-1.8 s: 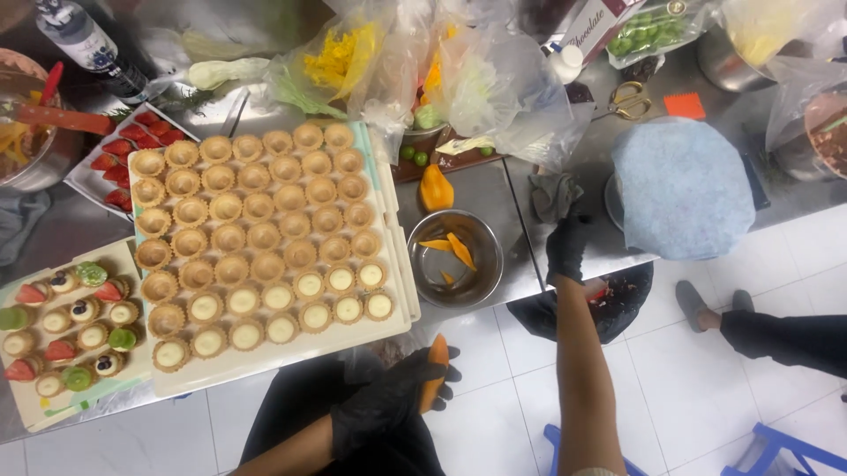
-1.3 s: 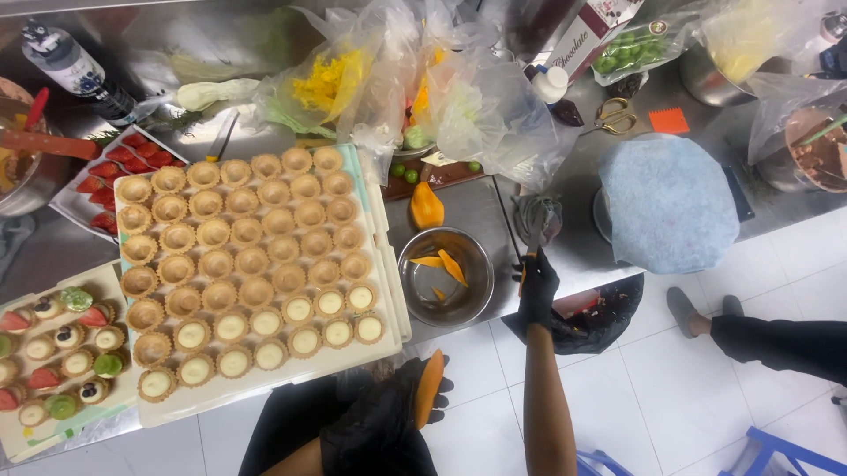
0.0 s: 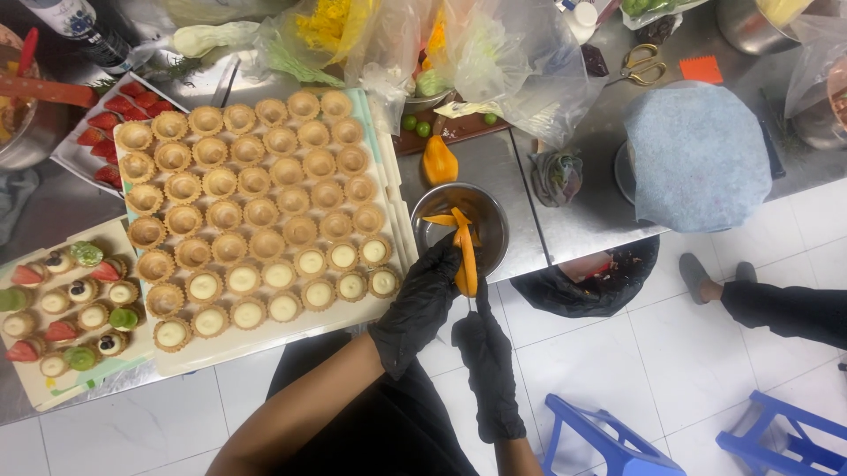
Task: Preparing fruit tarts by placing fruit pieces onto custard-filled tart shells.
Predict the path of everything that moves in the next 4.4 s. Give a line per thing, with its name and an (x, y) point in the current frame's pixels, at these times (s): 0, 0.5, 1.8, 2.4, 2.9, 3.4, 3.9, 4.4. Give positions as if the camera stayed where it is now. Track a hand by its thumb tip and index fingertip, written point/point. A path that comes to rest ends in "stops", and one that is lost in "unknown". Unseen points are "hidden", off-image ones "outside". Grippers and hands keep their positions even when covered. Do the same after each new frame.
orange-handled knife: (471, 307) (469, 291) (531, 240) (395, 411) (139, 390) (123, 351) (172, 342) (141, 340)
long mango slice: (466, 260) (471, 259) (499, 248) (275, 418) (106, 388) (108, 355) (55, 366) (81, 359)
left hand: (451, 253)/(466, 239) (458, 254)/(469, 238) (479, 230)/(488, 221) (266, 448)/(288, 401) (92, 393)/(127, 367) (99, 348)/(136, 337) (44, 359)/(90, 340) (67, 352)/(109, 332)
right hand: (472, 321)/(481, 290) (468, 299)/(472, 275) (505, 250)/(497, 240) (394, 429)/(382, 375) (142, 419)/(132, 373) (134, 371)/(124, 328) (174, 352)/(176, 320) (147, 359)/(140, 324)

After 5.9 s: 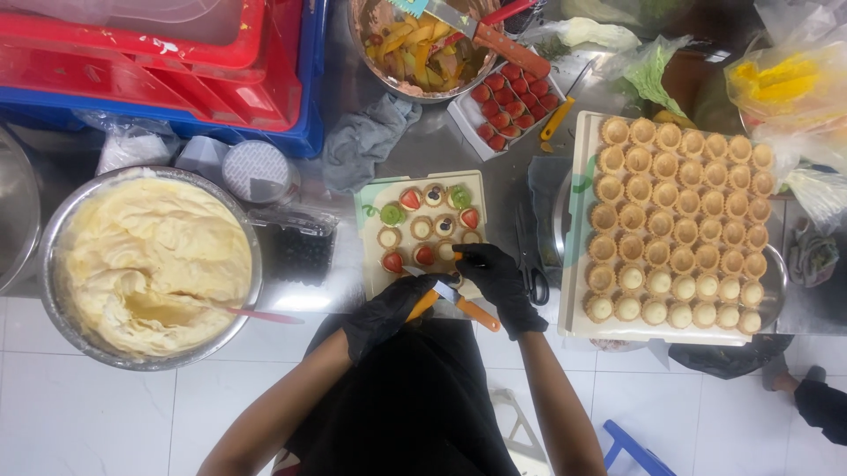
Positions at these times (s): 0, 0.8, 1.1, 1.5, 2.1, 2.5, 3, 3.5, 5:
orange-handled knife: (461, 301) (454, 311) (452, 311) (448, 299) (439, 301) (435, 304) (434, 302) (428, 297) (438, 315)
long mango slice: (422, 304) (410, 314) (407, 314) (408, 304) (408, 301) (404, 310) (392, 311) (399, 311) (393, 308)
small mango piece: hidden hidden hidden hidden hidden hidden hidden (415, 293) (416, 227)
left hand: (430, 280)/(441, 299) (418, 288)/(440, 293) (412, 309)/(427, 291) (416, 304)/(424, 271) (414, 294)/(429, 286) (411, 304)/(426, 298) (404, 306)/(428, 278) (408, 301)/(423, 280) (396, 278)/(424, 288)
right hand: (457, 267)/(456, 252) (463, 260)/(462, 231) (452, 262)/(446, 229) (445, 324)/(448, 277) (451, 323)/(446, 290) (447, 326)/(442, 294) (450, 330)/(446, 299) (441, 317)/(434, 285) (417, 240)/(416, 212)

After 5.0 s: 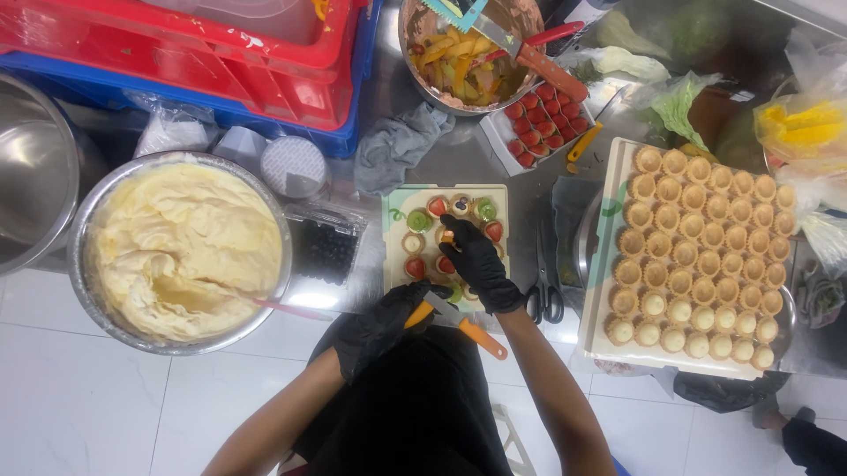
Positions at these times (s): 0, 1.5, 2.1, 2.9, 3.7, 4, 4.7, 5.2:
orange-handled knife: (463, 324) (450, 326) (450, 328) (450, 308) (429, 301) (423, 312) (433, 312) (439, 312)
long mango slice: (418, 313) (422, 321) (429, 323) (424, 303) (428, 308) (415, 320) (406, 315) (399, 303)
small mango piece: hidden hidden hidden hidden hidden (428, 319) (422, 299) (408, 280)
left hand: (424, 284)/(449, 296) (431, 325)/(452, 290) (428, 339)/(453, 302) (414, 308)/(435, 277) (421, 325)/(435, 299) (411, 324)/(414, 284) (417, 307)/(432, 297) (393, 277)/(414, 288)
right hand: (442, 248)/(443, 219) (462, 346)/(453, 315) (456, 350)/(446, 319) (465, 341)/(459, 307) (451, 336)/(446, 305) (444, 333)/(434, 296) (424, 315)/(420, 288) (408, 297)/(406, 270)

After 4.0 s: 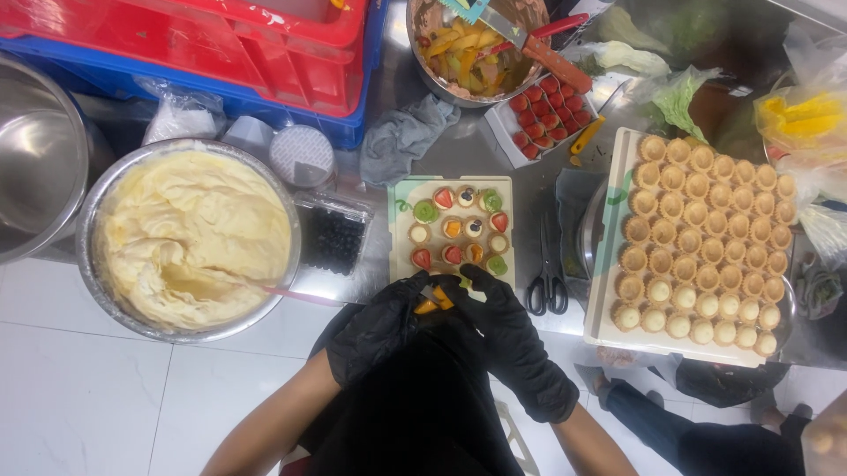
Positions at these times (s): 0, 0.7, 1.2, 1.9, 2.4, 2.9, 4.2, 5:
orange-handled knife: (434, 297) (442, 301) (446, 303) stops
long mango slice: (426, 305) (415, 303) (406, 293) (403, 302) (402, 301) (400, 301) (408, 296) (432, 292)
small mango piece: (443, 299) (433, 287) (421, 269) (424, 231) stops
left hand: (422, 310)/(425, 270) (427, 295)/(441, 286) (401, 268)/(421, 279) (410, 282)/(429, 281) (410, 285)/(429, 281) (421, 302)/(426, 278) (421, 291)/(434, 275) (432, 289)/(451, 262)
right hand: (455, 318)/(447, 280) (433, 304)/(428, 278) (417, 286)/(414, 260) (425, 240)/(423, 222) (428, 249)/(425, 232) (419, 242)/(423, 225) (442, 328)/(443, 276) (455, 333)/(451, 296)

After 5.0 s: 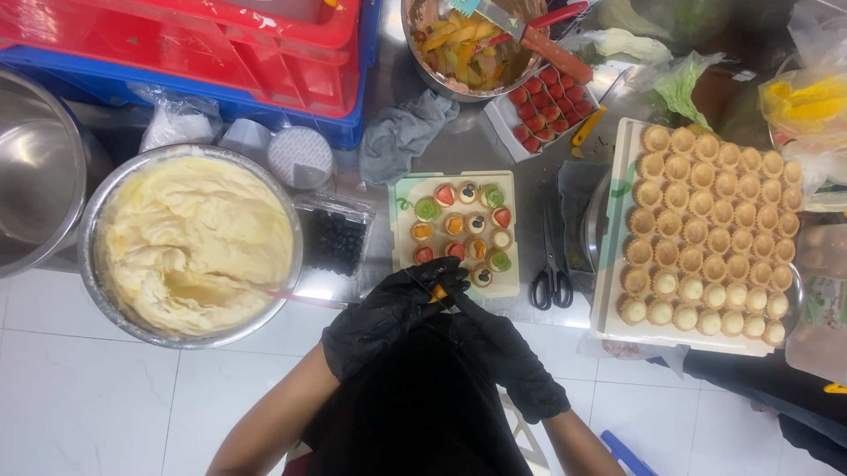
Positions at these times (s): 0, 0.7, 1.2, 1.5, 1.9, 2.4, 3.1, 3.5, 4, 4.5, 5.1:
orange-handled knife: (451, 305) (470, 320) (458, 345) (456, 340) (451, 338) (449, 339) (449, 328) (531, 338) (812, 433) (815, 433) (803, 390)
small mango piece: hidden (445, 293) (444, 305) (450, 296) (445, 275) (436, 274) (445, 271) stops
left hand: (435, 291)/(454, 262) (426, 290)/(444, 285) (432, 319)/(445, 301) (425, 299)/(445, 292) (418, 313)/(438, 286) (419, 321)/(433, 287) (410, 298)/(438, 286) (483, 321)/(494, 292) (781, 316)/(798, 302) (708, 291)/(705, 289) (677, 297)/(673, 296)
right hand: (460, 332)/(455, 294) (453, 317)/(456, 281) (443, 324)/(445, 298) (451, 304)/(451, 288) (444, 291)/(447, 269) (443, 284)/(444, 265) (456, 325)/(454, 287) (530, 363)/(533, 322) (803, 439)/(776, 408) (811, 437)/(791, 414) (801, 401)/(775, 382)

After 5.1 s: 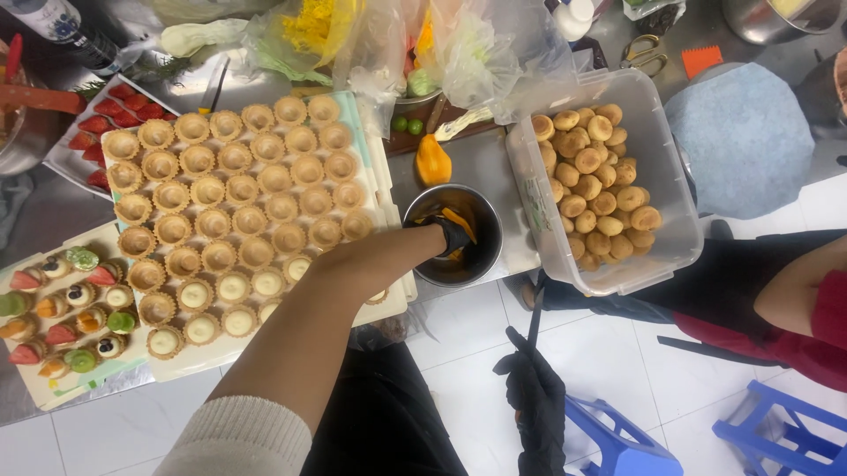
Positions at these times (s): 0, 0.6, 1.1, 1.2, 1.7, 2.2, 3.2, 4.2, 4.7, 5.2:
orange-handled knife: (532, 337) (497, 301) (505, 292) (505, 293) (489, 287) (494, 280) (483, 268) (511, 280) (367, 370) (122, 409)
thin mango strip: (459, 222) (459, 222) (468, 237) (470, 240) (480, 257) (464, 246) (475, 249) (477, 253) hidden hidden
left hand: (480, 257)/(481, 256) (481, 264)/(482, 265) (490, 238)/(489, 241) (490, 239)/(488, 243) (476, 255)/(481, 265) (463, 241)/(470, 247) (463, 240)/(472, 243) (474, 244)/(489, 244) (323, 389)/(343, 364) (122, 413)/(141, 389)
right hand: (519, 354)/(513, 336) (489, 308)/(482, 293) (498, 312)/(494, 292) (502, 305)/(503, 277) (493, 284)/(498, 249) (497, 278)/(488, 265) (488, 302)/(471, 312) (512, 280)/(500, 245) (365, 378)/(362, 338) (122, 424)/(105, 394)

